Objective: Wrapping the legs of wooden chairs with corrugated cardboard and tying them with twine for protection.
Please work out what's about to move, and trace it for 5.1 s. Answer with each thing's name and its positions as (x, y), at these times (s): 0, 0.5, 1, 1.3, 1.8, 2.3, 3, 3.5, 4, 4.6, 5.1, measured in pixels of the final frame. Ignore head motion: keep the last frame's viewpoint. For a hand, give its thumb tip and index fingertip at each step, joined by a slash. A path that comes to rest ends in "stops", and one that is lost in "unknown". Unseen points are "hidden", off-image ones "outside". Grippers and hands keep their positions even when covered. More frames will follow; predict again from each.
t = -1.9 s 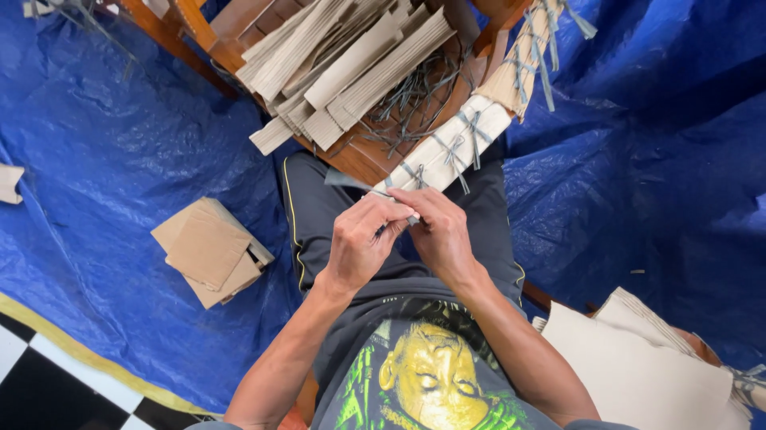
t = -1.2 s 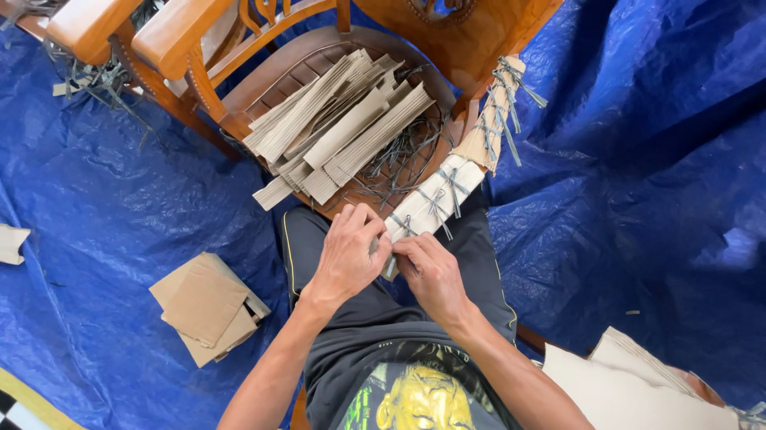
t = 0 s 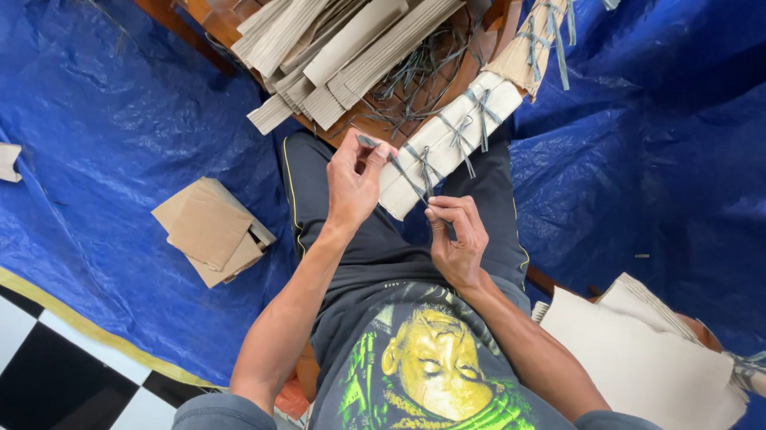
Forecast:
left hand: (384, 144)/(381, 151) (390, 145)/(387, 152) (408, 195)/(407, 180) (404, 191)/(406, 182) (379, 146)/(384, 149) (408, 183)/(402, 179) (401, 185)/(402, 162) (402, 182)/(405, 170) (403, 180)/(396, 172) (387, 172)/(372, 145) (405, 189)/(398, 180)
right hand: (427, 208)/(434, 211) (429, 214)/(435, 219) (412, 191)/(421, 188) (408, 196)/(411, 181) (423, 198)/(413, 190) (404, 180)/(404, 169) (415, 171)/(416, 169) (412, 171)/(417, 166) (414, 181)/(417, 172) (412, 186)/(415, 180) (413, 182)/(416, 179)

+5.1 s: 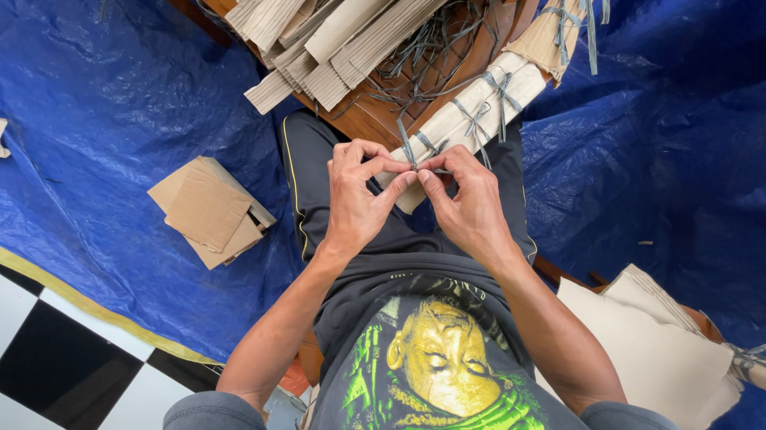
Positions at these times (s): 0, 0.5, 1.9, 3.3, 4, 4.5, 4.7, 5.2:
grey twine piece: (413, 165) (415, 166) (432, 178) stops
left hand: (414, 179)/(406, 169) (409, 183)/(403, 174) (398, 195)/(386, 180) (373, 163)/(371, 161) (459, 127)/(462, 94) (444, 108)/(443, 91) (473, 99)/(483, 72) (479, 103)/(496, 71)
right hand: (423, 173)/(426, 169) (420, 155)/(430, 155) (608, 132)/(600, 131) (501, 193)/(518, 181) (507, 193)/(527, 184) (501, 199)/(521, 179) (500, 199)/(517, 178) (506, 187)/(532, 174)

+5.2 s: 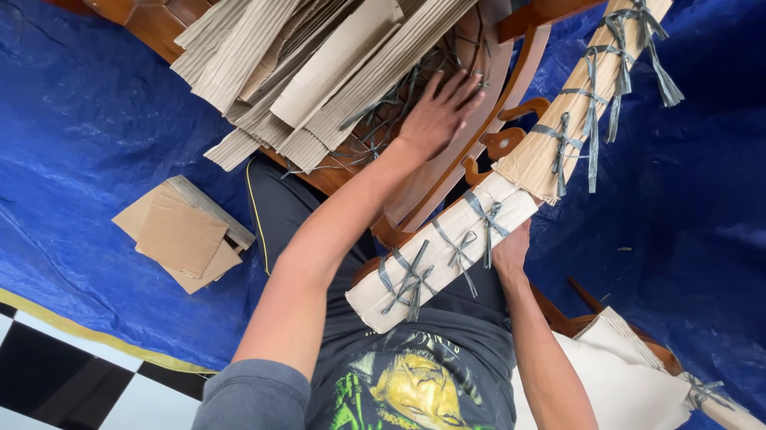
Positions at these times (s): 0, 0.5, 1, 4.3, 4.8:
left hand: (467, 125)/(487, 92) (419, 135)/(429, 107) (404, 160)/(415, 134) outside outside
right hand: (491, 214)/(519, 199) (491, 217)/(512, 198) (489, 218)/(513, 202) (503, 221)/(529, 204) (531, 266)/(583, 248)

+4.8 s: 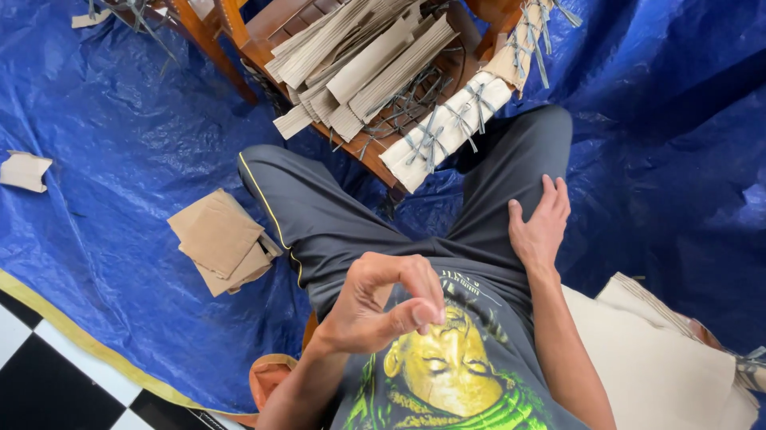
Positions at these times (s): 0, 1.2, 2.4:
large corrugated cardboard sheet: (646, 364) (646, 364) outside
left hand: (430, 308)/(417, 318) (365, 175)/(366, 180) (556, 312)/(558, 300)
right hand: (511, 202)/(547, 175) (496, 175)/(518, 150) outside

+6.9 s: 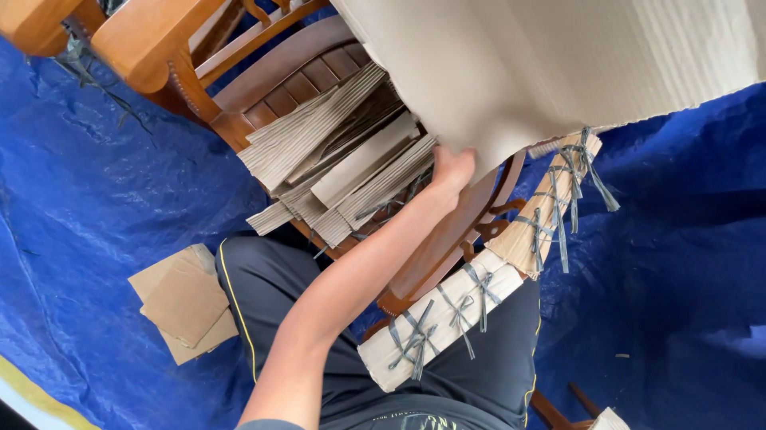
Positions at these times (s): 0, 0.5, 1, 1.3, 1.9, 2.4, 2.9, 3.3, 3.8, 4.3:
large corrugated cardboard sheet: (551, 66) (565, 49) (546, 67) stops
bundle of cardboard strips: (341, 155) (341, 155) (341, 155) (351, 150) (375, 154) (396, 154) (396, 152) (398, 147) (401, 155) (384, 160)
left hand: (472, 148)/(455, 137) (481, 128)/(449, 125) (407, 93)/(390, 64) (335, 81)/(300, 59) (363, 109)/(335, 85) (375, 118)/(361, 112) (397, 116)/(366, 113) (401, 128)/(375, 109) (400, 124)/(387, 120) (384, 128)/(376, 130)

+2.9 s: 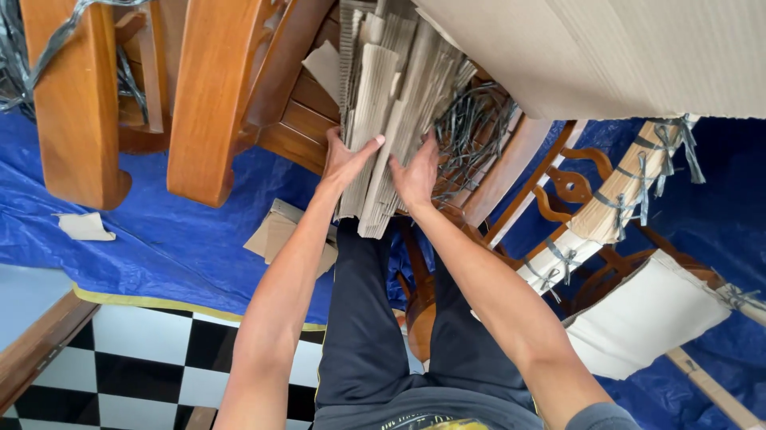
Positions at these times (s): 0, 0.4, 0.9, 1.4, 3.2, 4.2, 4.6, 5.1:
bundle of cardboard strips: (393, 113) (393, 109) (400, 133) (381, 149) hidden (21, 6) stops
short cardboard piece: (324, 68) (324, 68) (324, 68) (324, 68) (324, 68) (393, 65) (385, 72) (319, 101)
long cardboard strip: hidden hidden hidden hidden (281, 135) (458, 119) (441, 150) (342, 63)
left hand: (379, 141)/(341, 128) (389, 154)/(349, 127) (386, 168)/(369, 147) (368, 177)/(360, 164) unknown
right hand: (390, 158)/(433, 129) (388, 157)/(424, 132) (410, 163)/(452, 145) (398, 185)/(411, 166) outside/(20, 13) (446, 134)/(459, 133) (431, 157)/(433, 159) (348, 131)/(343, 129)

